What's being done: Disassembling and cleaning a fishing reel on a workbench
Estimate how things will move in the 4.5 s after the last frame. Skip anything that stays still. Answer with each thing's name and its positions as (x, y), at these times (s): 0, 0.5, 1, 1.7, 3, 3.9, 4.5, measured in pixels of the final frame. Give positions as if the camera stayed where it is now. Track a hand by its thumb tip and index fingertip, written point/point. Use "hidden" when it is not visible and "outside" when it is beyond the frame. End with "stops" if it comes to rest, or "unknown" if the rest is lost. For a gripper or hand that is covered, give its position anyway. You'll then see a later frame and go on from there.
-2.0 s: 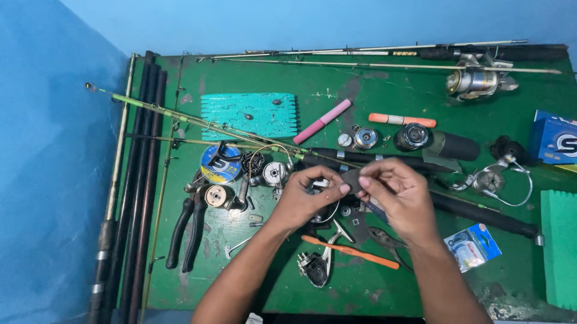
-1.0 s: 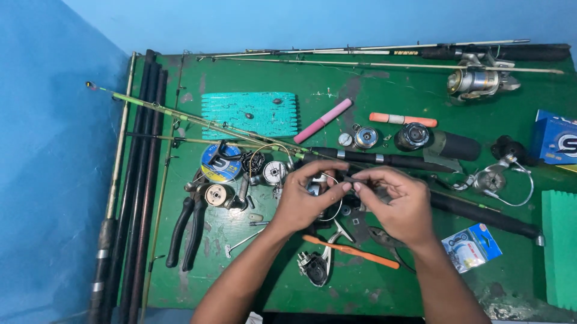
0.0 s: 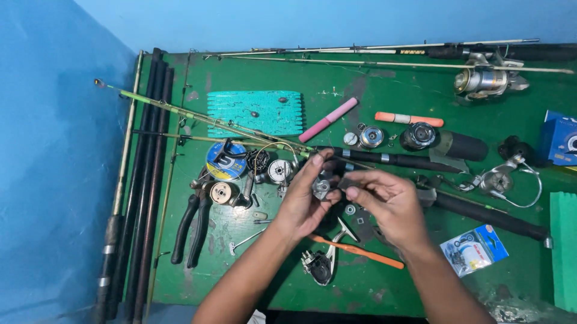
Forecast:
silver reel rotor with wire bail: (322, 187) (324, 191) (322, 192) (325, 193) (327, 201) stops
left hand: (321, 156)/(332, 151) (320, 163)/(321, 158) (317, 160)/(323, 169) (331, 162)/(332, 170) (337, 175)/(345, 192) (339, 173)/(341, 191) (341, 174)/(346, 190)
right hand: (347, 192)/(350, 174) (344, 187)/(341, 180) (332, 191)/(329, 186) (334, 191)/(335, 186) (335, 199)/(338, 198) (334, 201)/(338, 198) (330, 205)/(336, 203)

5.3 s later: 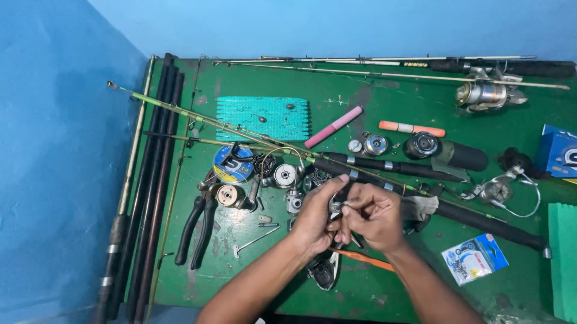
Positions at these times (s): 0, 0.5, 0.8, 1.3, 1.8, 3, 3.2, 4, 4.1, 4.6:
left hand: (344, 178)/(350, 192) (347, 181)/(352, 193) (345, 179)/(350, 190) (335, 170)/(338, 181) (344, 174)/(342, 185) (324, 172)/(329, 184) stops
right hand: (339, 210)/(346, 207) (339, 208)/(343, 205) (338, 207)/(344, 208) (332, 208)/(335, 202) (336, 203)/(337, 201) (337, 206)/(343, 214) stops

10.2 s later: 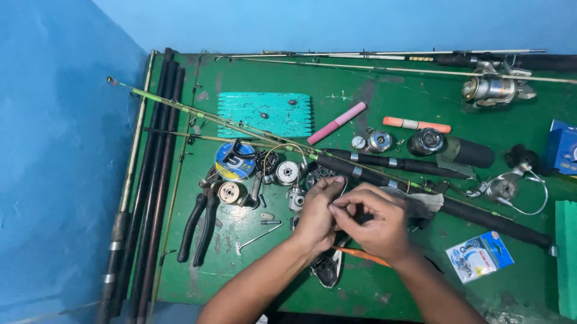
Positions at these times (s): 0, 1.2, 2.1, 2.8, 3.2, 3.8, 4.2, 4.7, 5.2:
silver reel rotor with wire bail: (339, 203) (333, 197) (333, 199) (334, 203) (333, 200) (319, 190) (321, 189) (321, 186) (326, 189)
orange toothbrush: (366, 257) (366, 257) (366, 257) (366, 257) (366, 257) (366, 257) (364, 261) (371, 258) (404, 219)
left hand: (342, 181)/(346, 183) (324, 175)/(329, 175) (322, 171)/(327, 175) (327, 173)/(333, 174) (327, 173)/(332, 175) (305, 154)/(322, 160) (300, 153)/(323, 161) (307, 158)/(322, 158) (310, 155)/(329, 161)
right hand: (332, 205)/(336, 205) (336, 212)/(347, 217) (335, 212)/(345, 219) (350, 196)/(351, 202) (347, 194)/(350, 197) (368, 257)/(383, 251) (367, 269)/(369, 258) (402, 240)/(396, 239) (399, 220)/(388, 199)

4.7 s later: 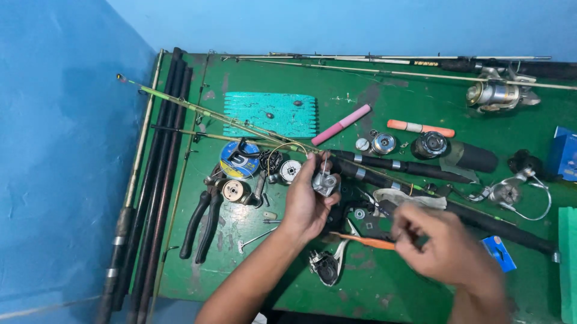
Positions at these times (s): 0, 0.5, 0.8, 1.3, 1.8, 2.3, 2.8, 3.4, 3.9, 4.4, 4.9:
silver reel rotor with wire bail: (325, 183) (330, 186) (333, 188) (334, 193) (332, 192) (328, 187) (318, 199) (317, 203) (315, 203) (320, 205) (325, 206)
orange toothbrush: (379, 244) (411, 210) (385, 199) (394, 181) (387, 189) (401, 182) (364, 210) (373, 209) (395, 201) (405, 198) (368, 210)
left hand: (312, 154)/(326, 155) (315, 152)/(333, 158) (317, 153)/(335, 159) (312, 155)/(339, 163) (311, 155)/(341, 163) (303, 151)/(335, 155) (302, 153)/(310, 169) (304, 154)/(305, 179) (299, 153)/(301, 175) (307, 157)/(313, 183) (318, 161)/(322, 182)
right hand: (404, 237)/(399, 236) (402, 218)/(391, 197) (375, 201)/(374, 199) (378, 184)/(390, 182) (370, 196)/(383, 190) (397, 177)/(391, 186) (354, 208)/(357, 213) (364, 209)/(370, 205) (378, 202)/(387, 199) (400, 197)/(397, 201) (360, 208)/(364, 206)

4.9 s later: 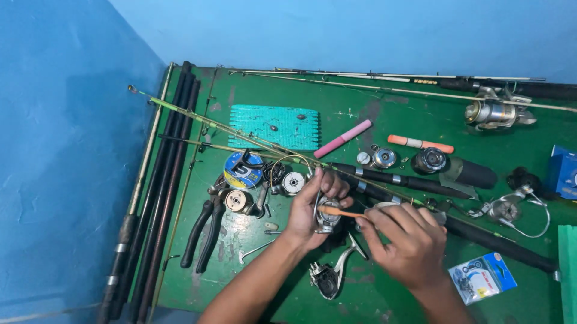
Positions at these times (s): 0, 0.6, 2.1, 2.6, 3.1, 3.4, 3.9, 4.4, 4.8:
silver reel rotor with wire bail: (326, 214) (326, 210) (337, 179) (339, 175) (353, 185) (357, 187) (354, 195) (372, 224) (356, 201)
orange toothbrush: (368, 218) (381, 213) (366, 204) (377, 203) (376, 190) (375, 191) (463, 197) (451, 202) (440, 200)
left hand: (321, 170)/(324, 191) (315, 167)/(322, 189) (344, 187)/(331, 192) (344, 185)/(330, 192) (348, 202)/(349, 208) (346, 208)/(349, 210) (374, 211)/(359, 191) (388, 239)/(343, 233) (348, 195)/(330, 196)
right hand: (360, 217)/(365, 215) (374, 211)/(379, 212) (373, 218)/(359, 191) (389, 216)/(371, 190) (385, 212)/(371, 185) (381, 211)/(369, 186) (460, 187)/(438, 191) (433, 183)/(442, 218) (432, 178)/(431, 211)

